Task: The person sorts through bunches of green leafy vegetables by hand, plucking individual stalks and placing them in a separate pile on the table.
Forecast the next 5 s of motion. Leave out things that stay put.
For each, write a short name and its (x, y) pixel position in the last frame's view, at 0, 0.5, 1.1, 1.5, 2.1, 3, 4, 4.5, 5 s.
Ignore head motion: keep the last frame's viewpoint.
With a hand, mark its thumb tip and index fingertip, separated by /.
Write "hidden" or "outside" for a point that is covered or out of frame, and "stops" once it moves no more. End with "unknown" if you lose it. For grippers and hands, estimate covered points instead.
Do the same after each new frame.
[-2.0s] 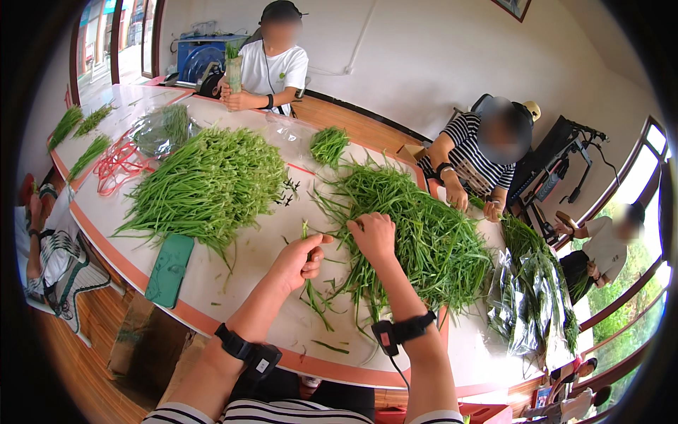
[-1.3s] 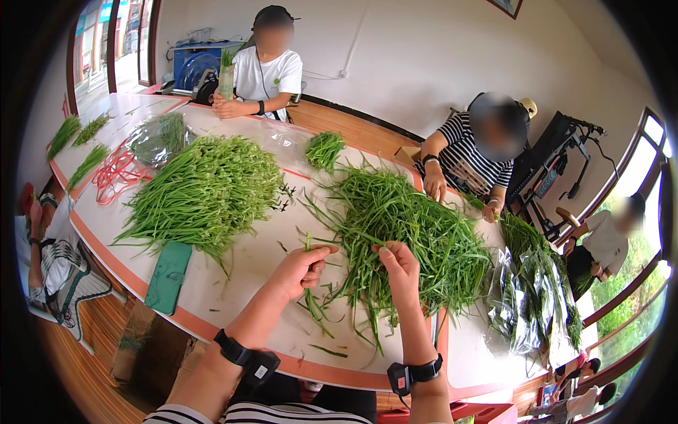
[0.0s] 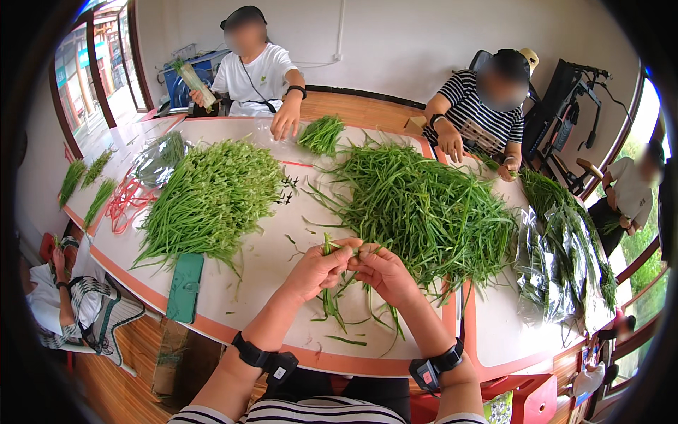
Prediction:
bunch of green stalks: (327, 282) (309, 264) (310, 276) (323, 312) (324, 278) (326, 282) (328, 289) (331, 290) (328, 283)
single green stalk: hidden hidden hidden hidden hidden (365, 264) (356, 268) (352, 276) (347, 277)
left hand: (346, 246)/(358, 244) (301, 217)/(317, 222) (314, 230)/(331, 236) (325, 257)/(349, 273) (333, 232)/(344, 239) (341, 243)/(349, 240) (350, 254)/(358, 257) (350, 252)/(361, 257) (341, 241)/(353, 251)
right hand: (368, 253)/(361, 251) (376, 246)/(373, 253) (381, 250)/(386, 245) (387, 247)/(392, 248) (358, 229)/(372, 229) (368, 260)/(359, 271) (359, 271)/(356, 274) (357, 278)/(354, 279) (359, 279)/(357, 281)

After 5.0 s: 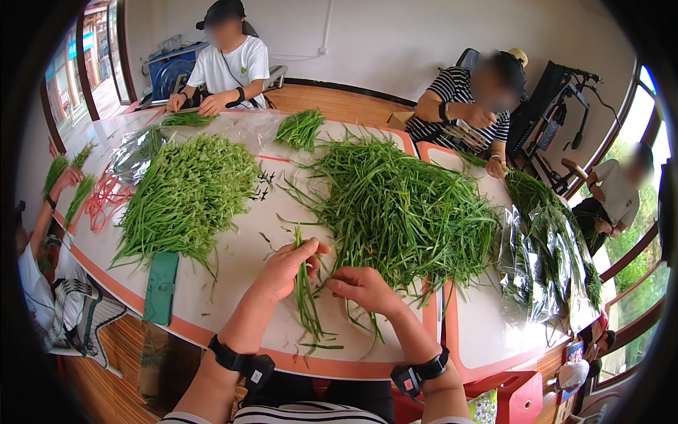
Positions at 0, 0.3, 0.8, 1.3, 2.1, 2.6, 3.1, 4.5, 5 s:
bunch of green stalks: (303, 284) (316, 309) (310, 316) (311, 296) (304, 303) (306, 300) (307, 296) (302, 291) (305, 298)
single green stalk: hidden hidden hidden hidden (373, 242) (334, 263) (323, 269) hidden hidden
single green stalk: hidden hidden hidden hidden hidden hidden hidden (376, 229) (341, 248)
left hand: (316, 241)/(328, 251) (347, 276)/(345, 288) (347, 273)/(349, 284) (335, 251)/(347, 260) (330, 252)/(339, 266) (324, 246)/(336, 255) (313, 237)/(324, 244) (314, 238)/(322, 241) (330, 252)/(338, 239)
right hand: (335, 279)/(333, 281) (349, 255)/(350, 234) (332, 261)/(325, 255) (334, 219)/(341, 215) (386, 232)/(378, 232) (341, 266)/(335, 268) (334, 270)/(329, 272) (392, 221)/(383, 221) (350, 250)/(341, 245)

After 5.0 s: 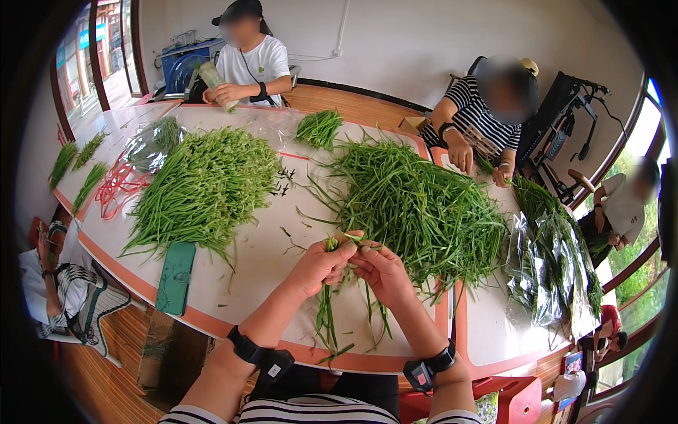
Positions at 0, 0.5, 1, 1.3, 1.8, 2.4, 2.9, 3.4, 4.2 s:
single green stalk: (362, 244) (365, 250) (347, 257) (340, 268) hidden hidden hidden hidden hidden
few green stalks: hidden hidden hidden hidden hidden (410, 203) (463, 188) (399, 239) (360, 285)
left hand: (353, 248)/(360, 235) (351, 244)/(360, 244) (343, 237)/(352, 247) (323, 223)/(335, 233) (334, 229)/(340, 239) (342, 235)/(348, 244) (343, 238)/(351, 246) (338, 233)/(345, 239) (361, 262)/(350, 271)
right hand: (370, 247)/(362, 241) (378, 239)/(383, 227) (348, 266)/(347, 274) (348, 284)/(351, 294) (368, 235)/(373, 226) (408, 199)/(411, 196) (490, 186)/(482, 182) (413, 210)/(402, 216) (363, 248)/(349, 249)

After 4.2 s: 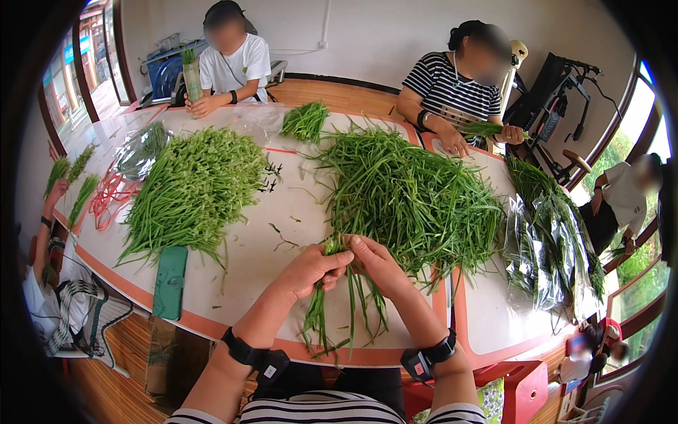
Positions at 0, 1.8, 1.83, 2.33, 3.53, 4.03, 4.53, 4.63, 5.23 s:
bunch of green stalks: (319, 291) (312, 274) (313, 274) (313, 278) (312, 264) (319, 296) (317, 289) (317, 287) (308, 266)
single green stalk: hidden (386, 206) (388, 206) (410, 214) (401, 229) (354, 246) (337, 258) (335, 258) hidden
left hand: (352, 254)/(341, 264) (319, 225)/(329, 232) (318, 225)/(327, 232) (324, 229)/(333, 234) (306, 216)/(319, 217) (355, 258)/(358, 257) (340, 243)/(343, 248) (339, 239)/(343, 243) (305, 218)/(312, 219)
right hand: (353, 240)/(339, 242) (405, 210)/(401, 204) (410, 208)/(405, 204) (419, 216)/(412, 215) (415, 214)/(400, 220) (366, 238)/(346, 236) (342, 260)/(333, 245) (343, 260)/(332, 250) (346, 260)/(339, 267)

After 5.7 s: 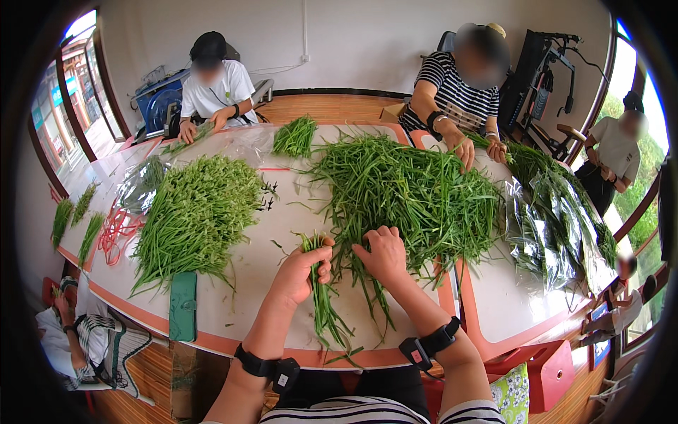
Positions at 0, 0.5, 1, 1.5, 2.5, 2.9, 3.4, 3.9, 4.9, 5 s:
bunch of green stalks: (320, 288) (318, 292) (318, 294) (318, 295) (316, 306) (325, 316) (322, 293) (321, 280) (321, 299) (321, 298)
single green stalk: hidden hidden hidden (356, 262) (343, 279) (346, 261) (344, 249) (339, 269) hidden hidden
left hand: (327, 248)/(330, 244) (332, 248)/(340, 251) (332, 246)/(340, 249) (339, 251)/(347, 257) (344, 267)/(349, 260) (369, 298)/(374, 296) (334, 246)/(342, 240) (308, 230)/(319, 238) (339, 249)/(348, 253) (339, 253)/(346, 257)
right hand: (360, 244)/(369, 240) (371, 252)/(372, 252) (357, 257)/(365, 250) (360, 255)/(361, 253) (343, 294)/(350, 296) (359, 255)/(347, 261) (363, 248)/(351, 248) (351, 274)/(350, 282) (356, 263)/(355, 266) (351, 273)/(351, 278)

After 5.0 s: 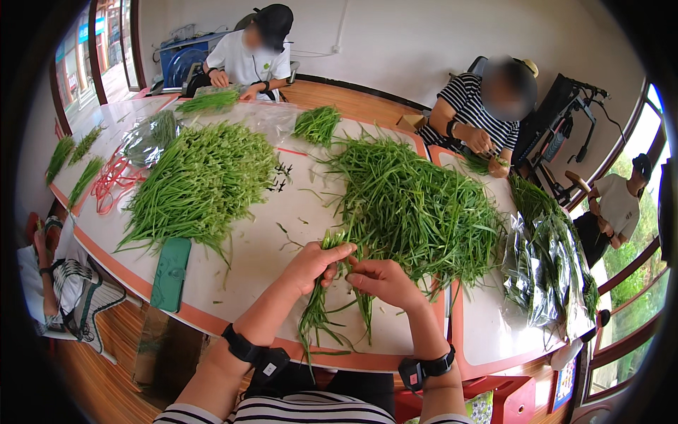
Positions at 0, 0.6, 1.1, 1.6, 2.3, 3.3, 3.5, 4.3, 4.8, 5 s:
bunch of green stalks: (319, 291) (316, 278) (321, 279) (320, 286) (321, 282) (319, 276) (318, 279) (321, 289) (322, 270) (318, 262)
single green stalk: hidden hidden hidden (382, 234) (391, 264) hidden hidden hidden hidden hidden
left hand: (347, 250)/(352, 255) (331, 229)/(338, 234) (332, 231)/(342, 234) (341, 239)/(350, 240) (333, 230)/(336, 237) (325, 223)/(335, 226) (332, 230)/(339, 232) (344, 242)/(351, 245) (313, 216)/(322, 218) (310, 213)/(320, 213)
right hand: (355, 273)/(353, 277) (354, 297)/(354, 295) (372, 241)/(369, 234) (397, 231)/(386, 228) (368, 247)/(362, 242) (374, 236)/(380, 237) (353, 254)/(370, 255) (381, 237)/(379, 234) (373, 240)/(367, 238) (396, 232)/(391, 231)

